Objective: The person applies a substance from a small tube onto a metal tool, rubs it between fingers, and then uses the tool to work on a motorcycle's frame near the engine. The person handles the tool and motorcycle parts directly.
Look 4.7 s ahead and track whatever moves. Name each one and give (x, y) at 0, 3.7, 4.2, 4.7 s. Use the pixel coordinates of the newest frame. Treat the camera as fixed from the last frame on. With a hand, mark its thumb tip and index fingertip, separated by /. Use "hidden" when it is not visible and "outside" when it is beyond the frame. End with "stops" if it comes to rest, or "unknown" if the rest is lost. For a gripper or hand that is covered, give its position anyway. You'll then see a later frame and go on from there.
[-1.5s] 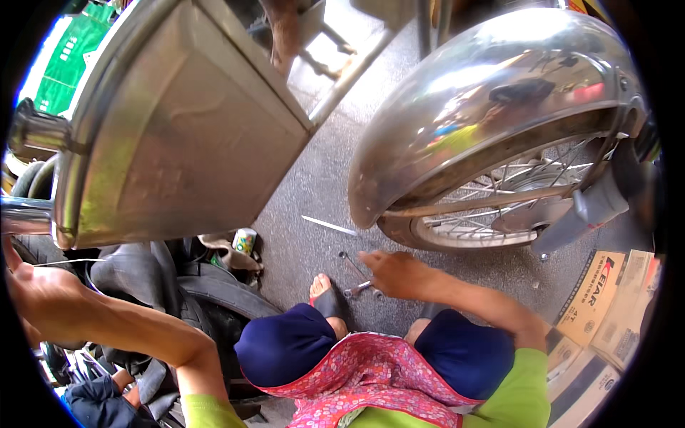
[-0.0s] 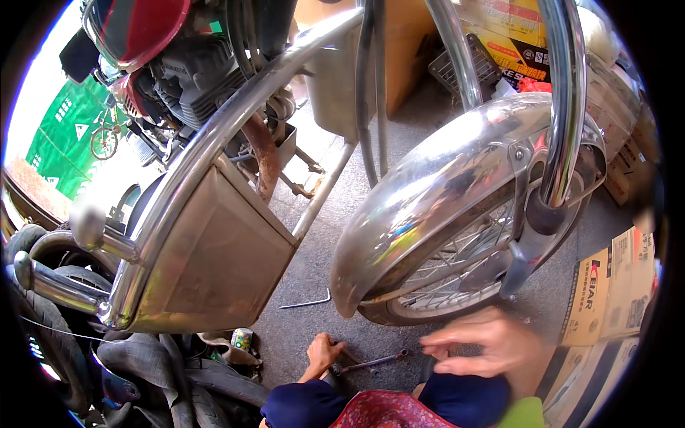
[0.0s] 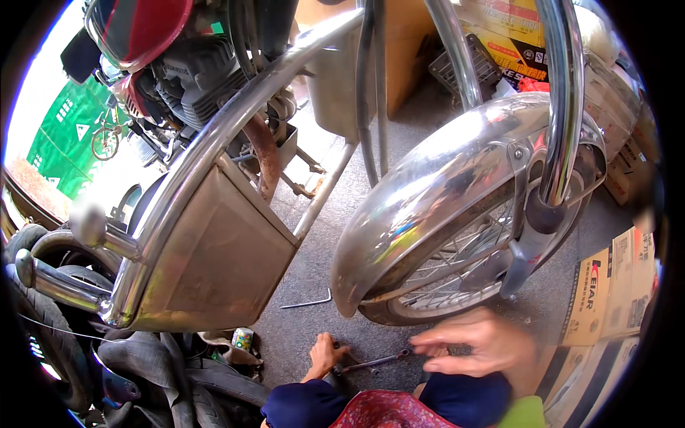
small metal wrench: (352, 356) (327, 145) (311, 167) (318, 145)
right hand: (429, 372)/(415, 343) (315, 150)/(299, 169) (316, 124)/(292, 144) (321, 119)/(285, 145)

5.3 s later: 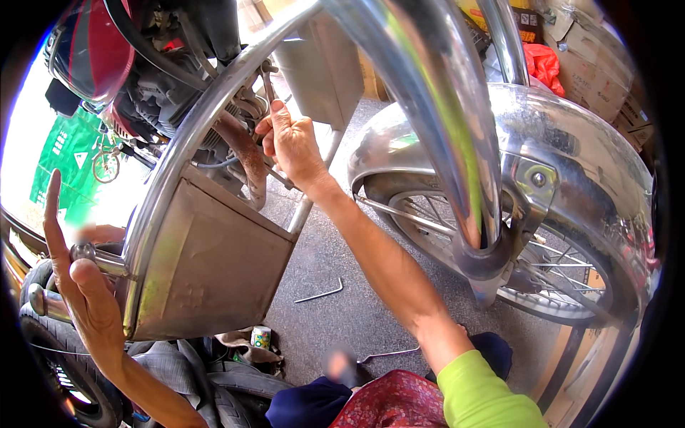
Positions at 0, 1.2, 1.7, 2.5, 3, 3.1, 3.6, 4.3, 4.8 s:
small metal wrench: (272, 105) (279, 102) (291, 109) (322, 84) (301, 94) (296, 97) (281, 103) (286, 110) (308, 89)
left hand: (78, 253)/(57, 180) (144, 330)/(62, 194) (194, 287)/(74, 208) (197, 277)/(69, 225) (179, 266)/(64, 224) (164, 265)/(61, 228) (175, 264)/(67, 234) (186, 270)/(70, 235) (185, 271)/(70, 234)
right hand: (279, 98)/(259, 135) (275, 103)/(270, 133) (288, 125)/(294, 121) (313, 97)/(312, 89) (311, 99)/(311, 94) (300, 111)/(302, 104) (262, 120)/(291, 111) (290, 107)/(288, 119) (329, 73)/(321, 83)

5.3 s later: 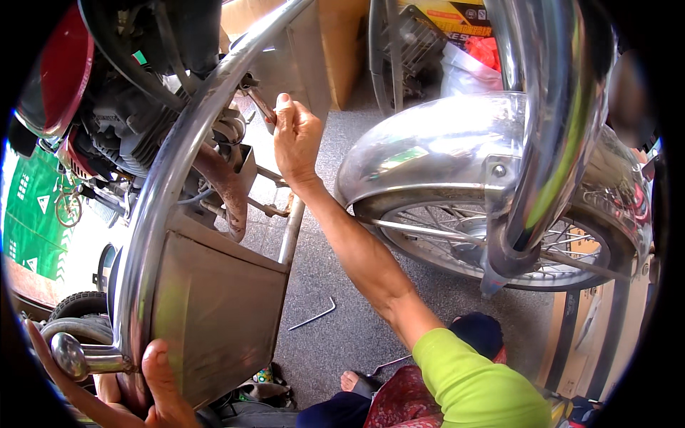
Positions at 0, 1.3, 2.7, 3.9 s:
small metal wrench: (267, 111) (279, 98) (276, 98) (265, 111)
right hand: (288, 93)/(277, 121) (294, 90)/(279, 105) (294, 88)/(280, 105) (278, 113)/(271, 137)

